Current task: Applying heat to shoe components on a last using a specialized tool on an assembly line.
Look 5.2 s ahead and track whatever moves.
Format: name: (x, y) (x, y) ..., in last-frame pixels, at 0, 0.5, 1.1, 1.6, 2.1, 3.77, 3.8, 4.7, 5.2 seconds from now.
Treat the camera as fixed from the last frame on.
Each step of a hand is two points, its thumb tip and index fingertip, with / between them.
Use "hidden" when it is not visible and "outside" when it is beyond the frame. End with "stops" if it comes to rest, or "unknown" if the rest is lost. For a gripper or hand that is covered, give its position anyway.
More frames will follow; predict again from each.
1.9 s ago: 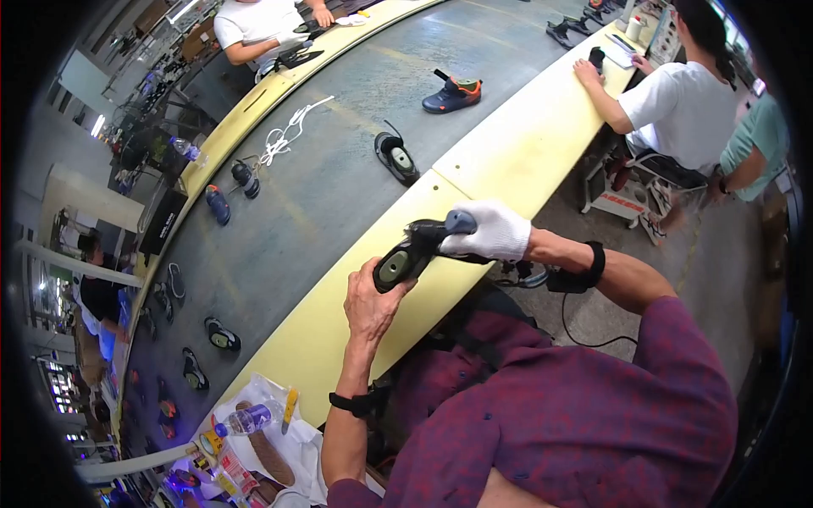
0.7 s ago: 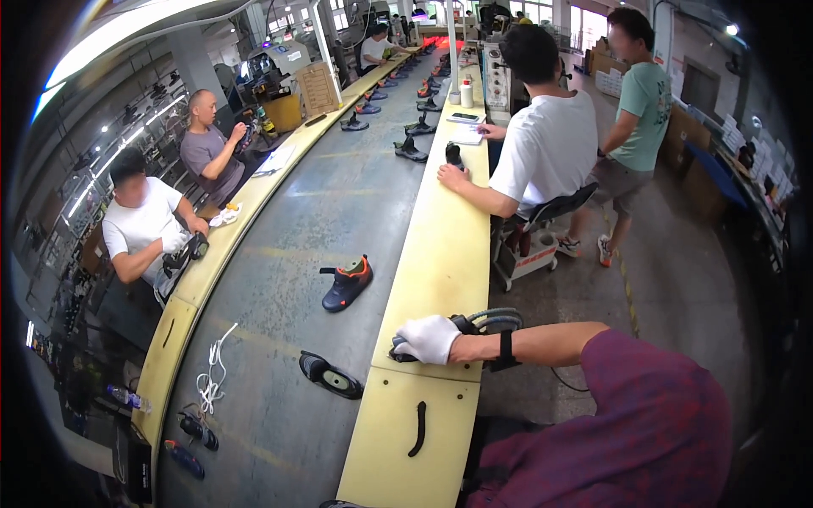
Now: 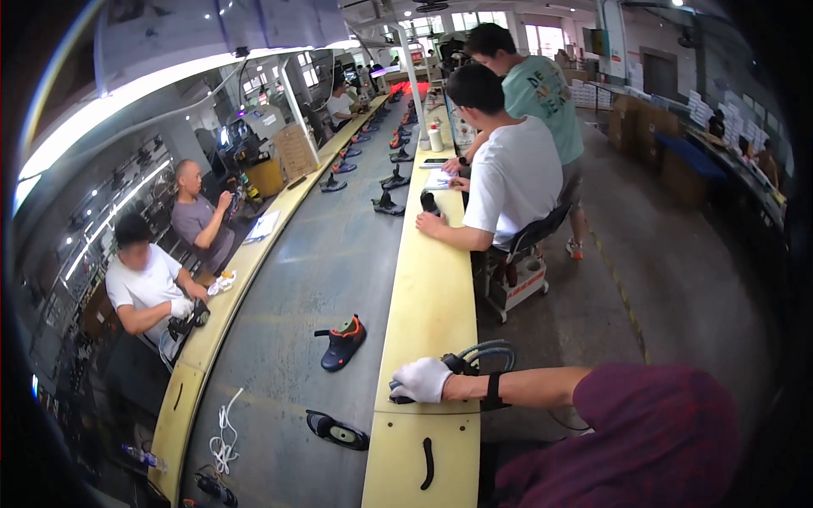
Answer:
black shoe on green last: (337, 431) (337, 431) (333, 442) (354, 466) (416, 497) (418, 494) (418, 495) (425, 495) (418, 498)
left hand: outside (356, 488)/(333, 482) (350, 438)/(332, 452) (355, 477)/(348, 471) outside/(391, 497) outside/(412, 506) outside/(413, 506) outside/(419, 505) (413, 503)/(391, 498)
right hand: (395, 392)/(404, 383) (395, 396)/(402, 388) (394, 397)/(400, 386) (393, 396)/(400, 384) (399, 475)/(385, 474) (404, 491)/(399, 490) (404, 491)/(399, 491) (414, 501)/(395, 497) (415, 500)/(397, 491)

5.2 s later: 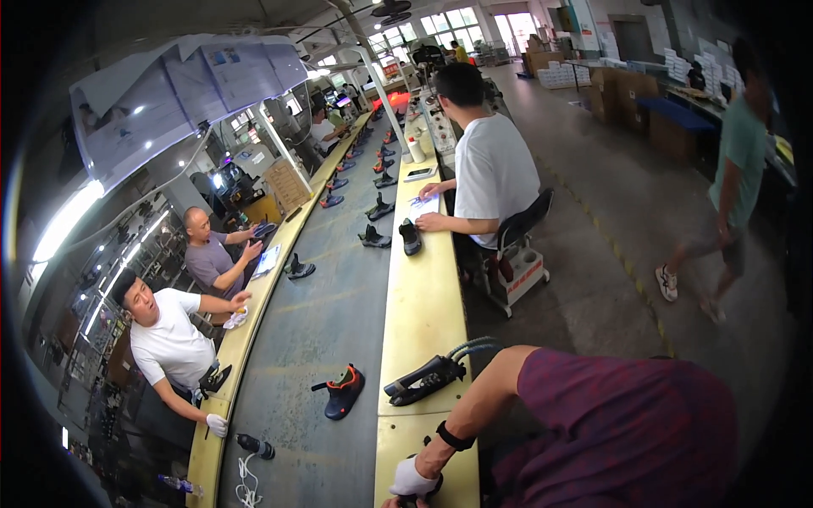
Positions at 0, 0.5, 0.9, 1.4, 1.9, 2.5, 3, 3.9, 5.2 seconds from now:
black handheld heating iron with hoses: (424, 381) (424, 381) (424, 381) (424, 381) (424, 381) (424, 381) (431, 371) (426, 380) (435, 477)
left hand: (419, 499)/(398, 495) (417, 499)/(402, 498) (422, 493)/(409, 490) (435, 498)/(416, 496) (433, 497)/(423, 502) (434, 499)/(407, 495) unknown
right hand: (424, 497)/(407, 490) (416, 499)/(407, 498) (434, 485)/(423, 489) (403, 499)/(399, 494) (409, 491)/(407, 487) (396, 490)/(394, 486) (390, 410)/(388, 391) (400, 408)/(400, 394) (439, 496)/(436, 483)

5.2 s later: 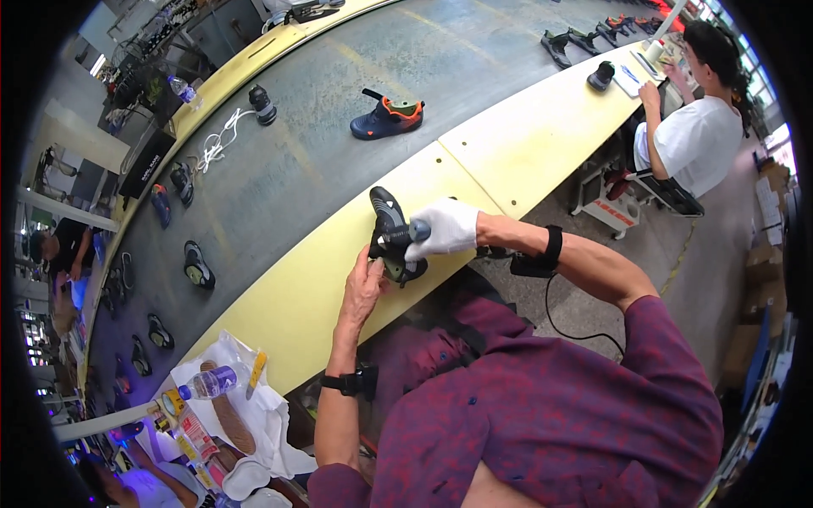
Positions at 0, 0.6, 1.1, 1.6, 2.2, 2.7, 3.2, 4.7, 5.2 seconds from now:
black handheld heating iron with hoses: (429, 237) (498, 185) (495, 183) (471, 227) (462, 223) (513, 163) stops
black shoe on green last: (394, 237) (438, 230) (433, 243) (420, 236) (413, 234) (335, 255) hidden hidden hidden
navy and orange shoe on last: (387, 119) (387, 119) (387, 119) (387, 119) (387, 119) (387, 119) (387, 119) (362, 136) (354, 150)
left hand: (381, 259)/(373, 245) (392, 253)/(399, 199) (397, 264)/(387, 235) (393, 254)/(382, 223) (376, 260)/(379, 227) (351, 264)/(315, 248) (291, 245)/(264, 242) (366, 117)/(368, 126) (361, 158)/(358, 154)
right hand: (410, 258)/(419, 243) (459, 160)/(464, 151) (461, 165)/(461, 149) (460, 228)/(466, 220) (444, 229)/(454, 219) (489, 144)/(494, 143) (465, 138)/(479, 140) stops

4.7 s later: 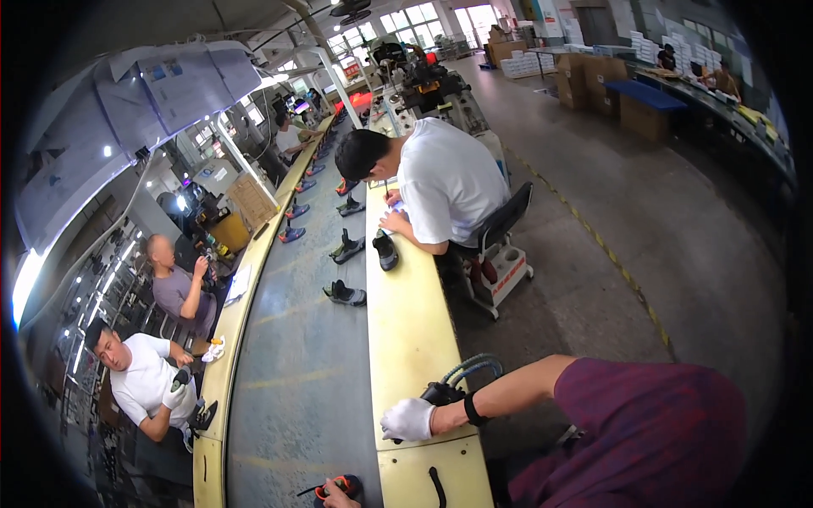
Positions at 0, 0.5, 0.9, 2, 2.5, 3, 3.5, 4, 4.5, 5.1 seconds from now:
navy and orange shoe on last: (339, 491) (350, 507) outside outside outside outside outside outside outside outside
left hand: (326, 479)/(334, 481) (358, 504)/(353, 502) outside outside outside outside outside outside stops
right hand: (386, 436)/(392, 425) (384, 436)/(389, 425) (384, 444)/(376, 432) outside outside outside outside outside outside outside

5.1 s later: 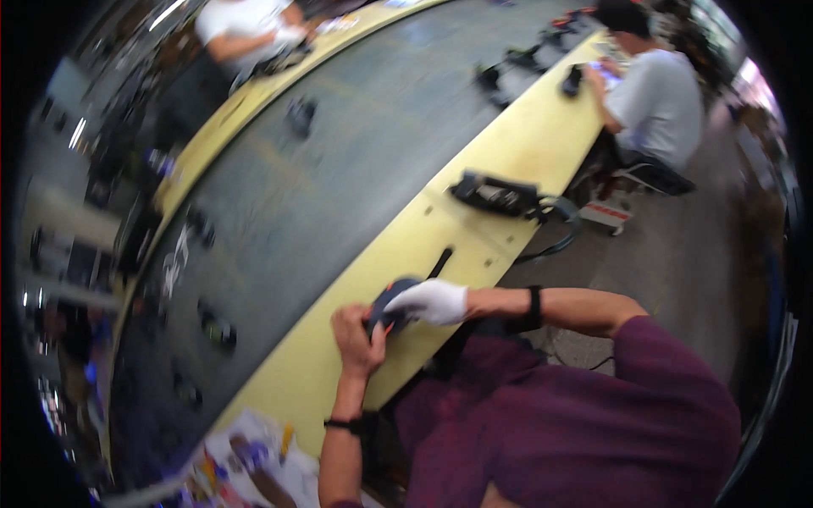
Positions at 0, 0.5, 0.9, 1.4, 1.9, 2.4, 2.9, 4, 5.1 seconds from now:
black handheld heating iron with hoses: (495, 194) (495, 194) (495, 194) (495, 194) (495, 194) (486, 210) (420, 286) (473, 217) (478, 249)
navy and orange shoe on last: (394, 307) (385, 317) (381, 323) (387, 317) (384, 310) (388, 311) (391, 304) (420, 277) (419, 274)
left hand: (378, 325)/(368, 313) (390, 337)/(370, 323) (393, 335)/(374, 326) (389, 337)/(367, 325) (390, 329)/(367, 319) (378, 326)/(368, 318) (383, 320)/(373, 309) (398, 296)/(390, 258) (427, 294)/(394, 270)
right hand: (411, 316)/(388, 312) (380, 318)/(378, 314) (368, 318)/(366, 317) (363, 322)/(363, 318) (425, 211)/(414, 202) (446, 223)/(450, 208) (397, 305)/(406, 291) (441, 217)/(450, 203) (471, 267)/(476, 250)

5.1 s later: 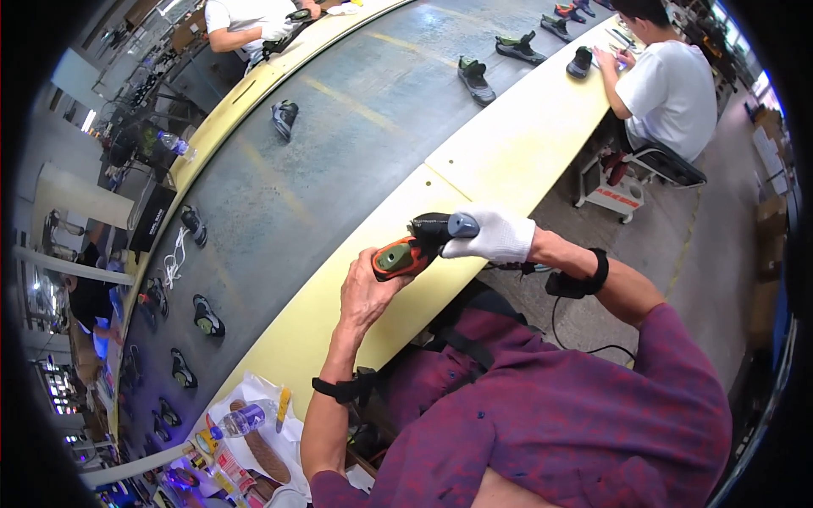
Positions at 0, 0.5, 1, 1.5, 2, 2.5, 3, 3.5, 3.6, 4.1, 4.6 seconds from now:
black handheld heating iron with hoses: (457, 236) (492, 175) stops
navy and orange shoe on last: (404, 257) (352, 279) (308, 263) (292, 260) (275, 258) (258, 255) stops
left hand: (409, 277)/(380, 252) (364, 296)/(334, 270) (304, 262)/(297, 255) (299, 260)/(293, 251) (342, 272)/(324, 264) (336, 280)/(320, 270) (340, 279)/(322, 267) (342, 277)/(323, 265) (343, 275)/(326, 262) (341, 279)/(323, 267) (339, 280)/(321, 268)
right hand: (446, 255)/(455, 237) (463, 174)/(472, 161) (451, 251)/(448, 229) (446, 244)/(446, 230) (445, 237)/(446, 228) (439, 237)/(439, 234) (448, 245)/(446, 234) (451, 244)/(448, 232) (453, 243)/(450, 230) (451, 242)/(448, 232) (444, 243)/(441, 233)

